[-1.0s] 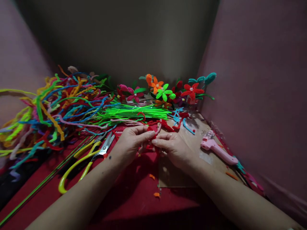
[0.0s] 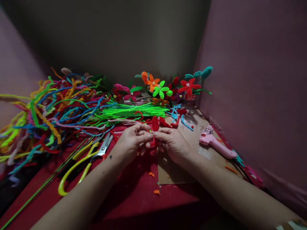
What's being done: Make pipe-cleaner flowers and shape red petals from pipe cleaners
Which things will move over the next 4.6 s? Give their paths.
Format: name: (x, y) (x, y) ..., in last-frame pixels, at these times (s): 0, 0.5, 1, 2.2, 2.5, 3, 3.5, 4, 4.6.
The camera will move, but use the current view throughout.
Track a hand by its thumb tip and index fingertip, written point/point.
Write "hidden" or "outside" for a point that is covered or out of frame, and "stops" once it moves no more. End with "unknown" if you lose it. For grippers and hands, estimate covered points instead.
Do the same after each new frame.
red pipe-cleaner petal: (155, 128) (155, 127) (154, 129) (149, 131) (149, 132) (148, 133) (149, 136) (147, 139) (151, 138)
left hand: (155, 134)/(151, 130) (155, 135)/(152, 130) (153, 137)/(151, 125) (153, 135)/(152, 136) (154, 137)/(151, 138) (153, 139)/(151, 139) (153, 143)/(151, 143) (150, 146)/(149, 147) (154, 132)/(151, 137)
right hand: (154, 134)/(155, 138) (155, 133)/(156, 136) (156, 135)/(160, 141) (151, 140)/(153, 146) (151, 143)/(153, 147) (151, 142)/(153, 147) (150, 147)/(157, 151) (148, 149)/(155, 154) (152, 143)/(158, 147)

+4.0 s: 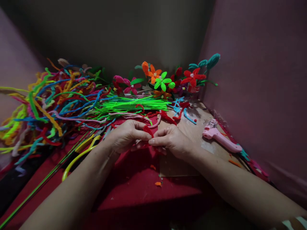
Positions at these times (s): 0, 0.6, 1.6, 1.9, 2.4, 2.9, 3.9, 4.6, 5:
red pipe-cleaner petal: (148, 132) (152, 131) (153, 133) (153, 136) (152, 135) (162, 120) (167, 116) (173, 114) (173, 114)
left hand: (152, 139)/(150, 140) (155, 125)/(152, 129) (156, 127)/(154, 131) (157, 131)/(153, 135) (157, 126)/(153, 133) (160, 129)/(154, 137) (168, 133)/(165, 142) (174, 147)/(172, 146) (164, 131)/(170, 142)
right hand: (149, 142)/(157, 147) (153, 136)/(160, 140) (151, 137)/(156, 141) (152, 139)/(154, 141) (152, 140)/(158, 142) (158, 125)/(166, 132) (162, 119)/(167, 128) (169, 112)/(172, 120) (169, 113)/(172, 121)

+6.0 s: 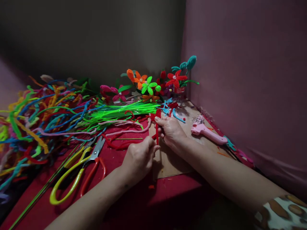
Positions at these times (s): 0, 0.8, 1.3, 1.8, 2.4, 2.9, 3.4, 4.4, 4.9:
red pipe-cleaner petal: (158, 118) (139, 134) (137, 141) (139, 140) (139, 139) (141, 136) (141, 139) (149, 125) (148, 126)
left hand: (157, 147)/(154, 152) (138, 127)/(138, 128) (142, 132)/(141, 135) (142, 131)/(141, 134) (143, 132)/(142, 135) (141, 133)/(142, 133) (142, 131)/(142, 132) (148, 134)/(145, 135) (144, 134)/(144, 136)
right hand: (154, 119)/(159, 123) (137, 141)/(146, 146) (137, 142)/(146, 147) (142, 139)/(140, 145) (140, 141)/(142, 147) (141, 142)/(144, 147) (141, 143)/(146, 147) (146, 129)/(154, 134) (147, 131)/(152, 132)

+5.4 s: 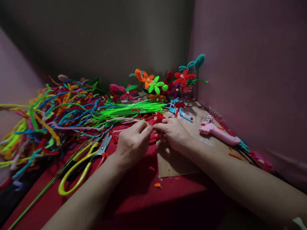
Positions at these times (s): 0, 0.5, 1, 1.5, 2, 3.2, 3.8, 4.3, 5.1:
red pipe-cleaner petal: (158, 119) (156, 120) (158, 119) (156, 119) (159, 119) (154, 126) (153, 125) (162, 117) (161, 117)
left hand: (151, 132)/(154, 132) (151, 128)/(153, 132) (152, 131)/(151, 135) (148, 126)/(154, 134) (153, 132)/(153, 137) (155, 129)/(153, 139) (154, 128)/(152, 133) (162, 120)/(159, 126) (147, 129)/(146, 130)
right hand: (154, 128)/(160, 131) (151, 125)/(152, 128) (153, 127)/(160, 131) (152, 124)/(155, 128) (153, 126)/(162, 128) (153, 120)/(150, 126) (155, 120)/(150, 121) (128, 179)/(143, 169) (135, 180)/(145, 178)

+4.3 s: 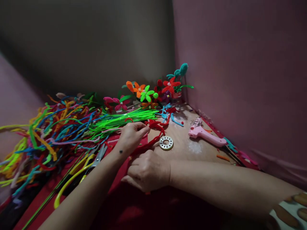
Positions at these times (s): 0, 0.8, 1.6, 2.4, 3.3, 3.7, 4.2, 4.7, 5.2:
long red pipe cleaner: hidden (131, 137) (124, 131) (133, 133) (134, 126) (124, 128) (118, 147) (124, 137) (123, 134)
left hand: (150, 128)/(148, 134) (137, 138)/(137, 139) (124, 141)/(123, 144) (130, 139)/(131, 138) unknown
right hand: (117, 190)/(134, 179) (125, 190)/(136, 187) (125, 183)/(137, 184) (135, 134)/(131, 133) (172, 102)/(164, 102) (166, 107)/(160, 106) (146, 120)/(139, 118) (135, 133)/(129, 140) (130, 147)/(128, 147)

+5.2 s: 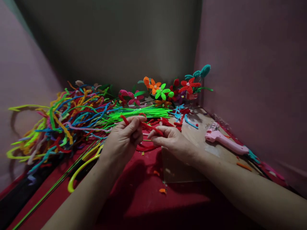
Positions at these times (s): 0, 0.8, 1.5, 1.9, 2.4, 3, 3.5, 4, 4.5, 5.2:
long red pipe cleaner: (145, 125) (138, 142) (136, 139) (143, 119) (141, 119) (142, 119) (143, 119) (144, 119) (145, 120) (144, 123)
left hand: (141, 120)/(144, 121) (126, 112)/(131, 118) (122, 110)/(130, 113) (155, 131)/(160, 133) (151, 128)/(152, 134) (149, 127)/(149, 132) (149, 128)/(151, 132) (153, 128)/(154, 130) (151, 128)/(153, 129) (153, 132)/(154, 133)
right hand: (151, 139)/(149, 140) (147, 143)/(141, 152) (145, 146)/(146, 157) (152, 134)/(152, 143) (153, 137)/(150, 137) (150, 138)/(150, 144) (151, 144)/(152, 152) (152, 138)/(150, 139) (151, 140)/(151, 141) (154, 137)/(152, 137)

